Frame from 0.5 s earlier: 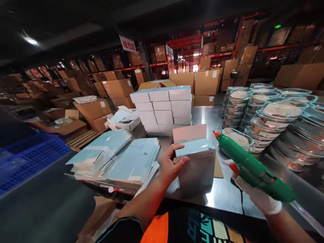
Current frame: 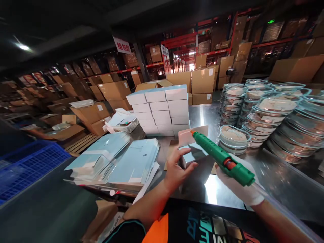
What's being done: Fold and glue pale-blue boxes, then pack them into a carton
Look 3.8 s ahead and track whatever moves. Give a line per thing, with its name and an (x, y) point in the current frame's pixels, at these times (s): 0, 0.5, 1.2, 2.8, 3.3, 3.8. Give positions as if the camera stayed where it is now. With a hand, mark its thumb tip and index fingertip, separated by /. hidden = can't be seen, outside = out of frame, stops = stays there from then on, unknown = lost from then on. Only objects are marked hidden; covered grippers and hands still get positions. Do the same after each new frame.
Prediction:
pale-blue box: (194, 157) (197, 169) (198, 168) (220, 141) (194, 154) (209, 170)
green hot glue gun: hidden (223, 164) (226, 178) stops
lidded glass container: (234, 137) (234, 137) (234, 137) (269, 134) (249, 144) (210, 158)
left hand: (196, 161)/(190, 151) (184, 153)/(181, 147) (193, 163)/(191, 156) (203, 159)/(196, 144) (184, 169)/(174, 156) (197, 188)/(190, 168)

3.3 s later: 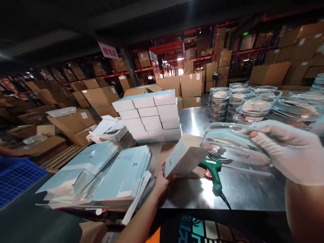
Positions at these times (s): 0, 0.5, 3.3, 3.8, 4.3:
pale-blue box: (185, 158) (201, 173) (180, 171) stops
green hot glue gun: (213, 170) (213, 170) (215, 155) (207, 171) hidden
lidded glass container: (234, 144) (198, 161) hidden hidden hidden
left hand: (176, 175)/(166, 162) (191, 193)/(183, 172) (176, 167)/(171, 160) (169, 164)/(169, 158) (172, 172)/(166, 164)
right hand: (246, 134)/(243, 136) (204, 146)/(200, 145) (207, 163)/(210, 164) (208, 157)/(208, 157) (191, 174)/(193, 161)

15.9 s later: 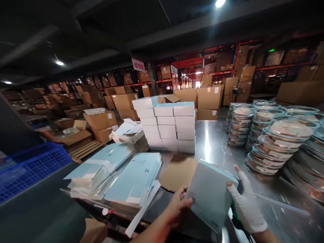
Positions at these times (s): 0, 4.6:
pale-blue box: (210, 196) (162, 103)
pale-blue box: (136, 177) (203, 198)
left hand: (190, 197)/(192, 188) (191, 178)/(186, 169)
right hand: (228, 180)/(234, 167) (223, 170)/(218, 162)

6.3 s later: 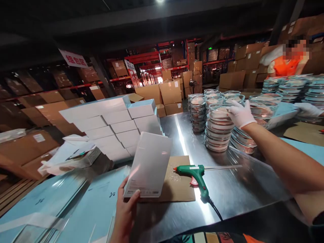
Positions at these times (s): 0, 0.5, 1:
pale-blue box: (149, 165) (165, 174) (172, 177)
lidded glass container: (223, 111) (201, 152) (167, 161)
left hand: (138, 187)/(129, 179) (159, 197)/(146, 181) (168, 205)/(157, 190)
right hand: (229, 111)/(229, 112) (204, 140)/(210, 146) (190, 163)/(189, 144)

